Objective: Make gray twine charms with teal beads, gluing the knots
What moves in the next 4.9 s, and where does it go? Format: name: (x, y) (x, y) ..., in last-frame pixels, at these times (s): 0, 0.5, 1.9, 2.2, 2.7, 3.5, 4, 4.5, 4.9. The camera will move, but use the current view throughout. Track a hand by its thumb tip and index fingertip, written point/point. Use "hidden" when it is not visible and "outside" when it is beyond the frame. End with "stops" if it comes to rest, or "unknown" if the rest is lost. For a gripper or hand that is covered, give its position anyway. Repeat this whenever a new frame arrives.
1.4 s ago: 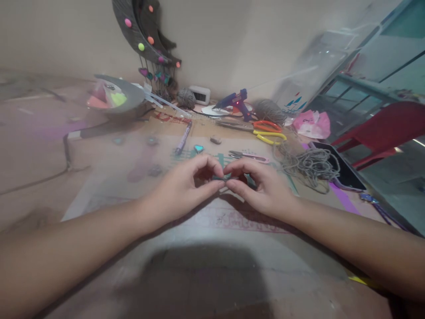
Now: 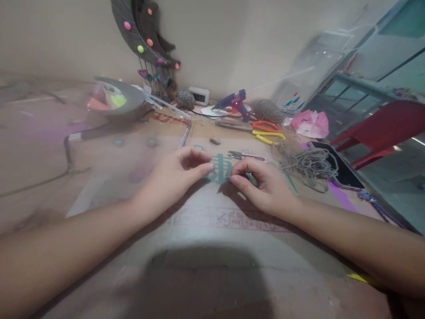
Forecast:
long gray twine strand: (230, 178) (238, 174) (232, 176) stops
left hand: (214, 165)/(210, 164) (202, 158)/(206, 156) (224, 180)/(222, 171) (223, 180)/(221, 171) (223, 180)/(221, 170) (225, 181)/(219, 172) (223, 181)/(218, 186) (222, 185)/(220, 191) (223, 187)/(222, 193)
right hand: (230, 178)/(234, 183) (238, 172)/(242, 177) (239, 180)/(235, 182) (237, 180)/(231, 185) (236, 182)/(239, 164) (226, 183)/(225, 185) (227, 184)/(226, 178) (229, 180)/(232, 182) (227, 180)/(231, 184)

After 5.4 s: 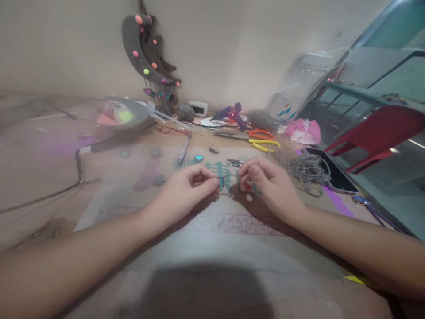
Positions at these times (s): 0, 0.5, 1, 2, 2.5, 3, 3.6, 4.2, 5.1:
long gray twine strand: (238, 177) (249, 157) (269, 152) (280, 174) (270, 175) (264, 178) (254, 186) (258, 183) (252, 185)
left hand: (222, 181)/(214, 185) (219, 177)/(210, 182) (219, 177)/(211, 181) (221, 180)/(211, 183) (219, 177)/(208, 177) (218, 176)/(210, 176) (218, 181)/(210, 180) (220, 181)/(210, 182) (218, 182)/(210, 184)
right hand: (247, 164)/(241, 175) (311, 97)/(303, 105) (275, 127)/(282, 131) (347, 119)/(363, 151) (404, 73)/(415, 100) (406, 92)/(406, 108) (267, 181)/(281, 182) (273, 193)/(265, 185) (288, 187)/(290, 194)

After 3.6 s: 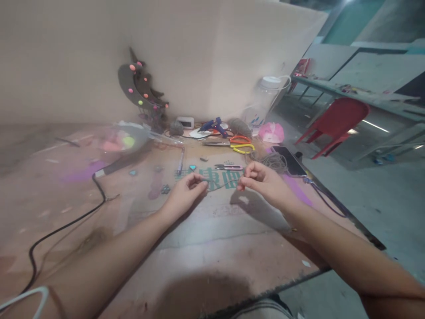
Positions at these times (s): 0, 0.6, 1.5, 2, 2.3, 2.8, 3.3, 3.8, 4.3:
long gray twine strand: (232, 183) (236, 181) (233, 182) (231, 181) (231, 181) (219, 187) (214, 184) (215, 185) (217, 186)
left hand: (209, 183)/(204, 183) (211, 183)/(204, 185) (210, 184)/(204, 186) (210, 184)/(204, 186) (210, 185)/(205, 186) (208, 185)/(206, 186) (209, 187)/(206, 189) (212, 188)/(207, 189) (213, 189)/(215, 188)
right hand: (238, 180)/(248, 179) (244, 186)/(239, 182) (249, 182)/(253, 185) (245, 195)/(245, 200) (247, 232)/(241, 236) (220, 187)/(217, 172) (222, 199)/(214, 197) (215, 196)/(215, 194) (215, 188)/(214, 191)

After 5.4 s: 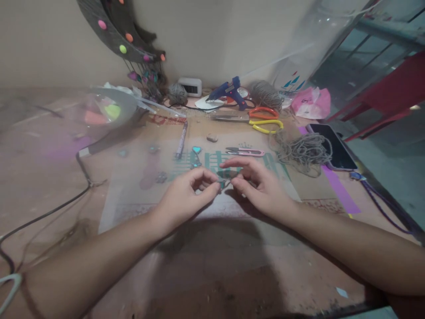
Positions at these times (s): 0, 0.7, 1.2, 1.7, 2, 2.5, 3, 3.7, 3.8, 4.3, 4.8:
teal bead charm edged with gray twine: (220, 182) (222, 181) (223, 182) (221, 182) (223, 181) (217, 180) (219, 180) (218, 177) (217, 178) (216, 174) (212, 174)
pink thread snips: (245, 152) (245, 152) (245, 152) (245, 152) (245, 152) (245, 152) (245, 152) (245, 152) (245, 152) (243, 152) (257, 143)
left hand: (218, 186)/(216, 186) (223, 186)/(221, 178) (222, 185)/(223, 186) (220, 183)/(224, 178) (222, 185)/(220, 183) (215, 181)/(214, 180) (218, 182)/(217, 183) (218, 181)/(216, 181) (217, 180)/(216, 181) (215, 176)/(213, 178) (213, 175)/(213, 174)
right hand: (230, 180)/(225, 167) (225, 182)/(226, 186) (222, 188)/(224, 189) (224, 185)/(224, 189) (225, 183)/(226, 188) (231, 183)/(232, 174) (236, 175)/(233, 165) (228, 181)/(226, 173) (237, 170)/(234, 159) (242, 155)/(240, 151) (260, 149)/(250, 149)

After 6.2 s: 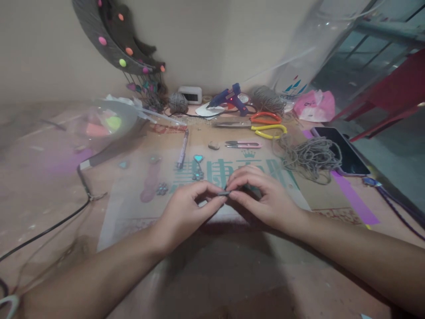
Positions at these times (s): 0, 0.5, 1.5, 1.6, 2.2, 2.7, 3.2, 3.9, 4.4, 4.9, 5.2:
right hand: (229, 193)/(229, 195) (233, 190)/(229, 169) (232, 197)/(228, 167) (238, 183)/(235, 165) (229, 194)/(229, 195) (227, 199)/(225, 189) (232, 187)/(227, 187) (230, 202)/(223, 198) (249, 192)/(244, 200) (234, 189)/(228, 186) (232, 194)/(230, 194)

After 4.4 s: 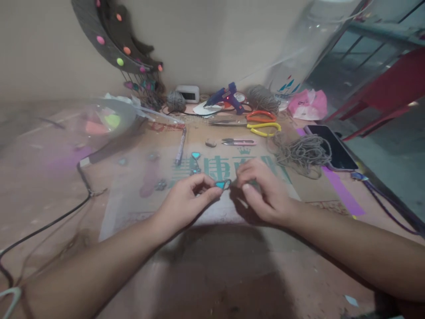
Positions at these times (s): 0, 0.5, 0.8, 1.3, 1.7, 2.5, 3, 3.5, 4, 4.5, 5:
teal bead charm edged with gray twine: (220, 185) (222, 187) (221, 188) (221, 187) (219, 186) (221, 186) (217, 185) (218, 185) (208, 177) (209, 176) (214, 180)
left hand: (221, 190)/(214, 196) (220, 191)/(216, 195) (221, 191)/(219, 190) (220, 191)/(217, 191) (217, 190)/(216, 188) (220, 190)/(217, 192) (216, 177)/(212, 191) (214, 179)/(210, 192) (210, 171)/(204, 183) (211, 176)/(207, 176) (211, 182)/(211, 180)
right hand: (242, 184)/(238, 193) (229, 182)/(223, 180) (228, 187)/(225, 187) (226, 189)/(224, 187) (225, 196)/(225, 182) (226, 184)/(222, 185) (229, 178)/(229, 184) (217, 193)/(218, 195) (222, 199)/(224, 205) (247, 168)/(244, 167) (227, 190)/(224, 172)

